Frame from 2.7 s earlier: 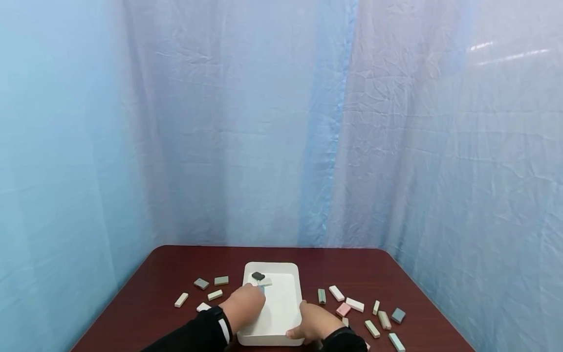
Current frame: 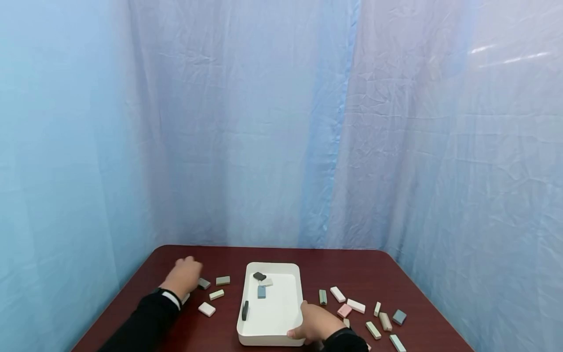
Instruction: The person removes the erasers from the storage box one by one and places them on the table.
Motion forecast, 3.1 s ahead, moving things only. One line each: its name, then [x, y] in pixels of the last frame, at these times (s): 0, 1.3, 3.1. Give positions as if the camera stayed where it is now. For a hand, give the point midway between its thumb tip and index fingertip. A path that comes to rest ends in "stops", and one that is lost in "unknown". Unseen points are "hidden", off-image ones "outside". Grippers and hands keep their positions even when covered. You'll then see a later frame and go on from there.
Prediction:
left hand: [208, 274] [264, 317] [218, 271]

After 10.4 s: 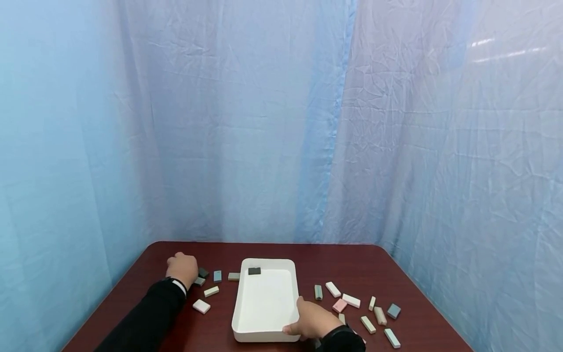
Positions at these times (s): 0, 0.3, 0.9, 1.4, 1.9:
dark gray eraser: [254, 271] [254, 271] [258, 270] [258, 270] [270, 324]
left hand: [195, 268] [241, 262] [259, 280] [261, 282] [275, 326]

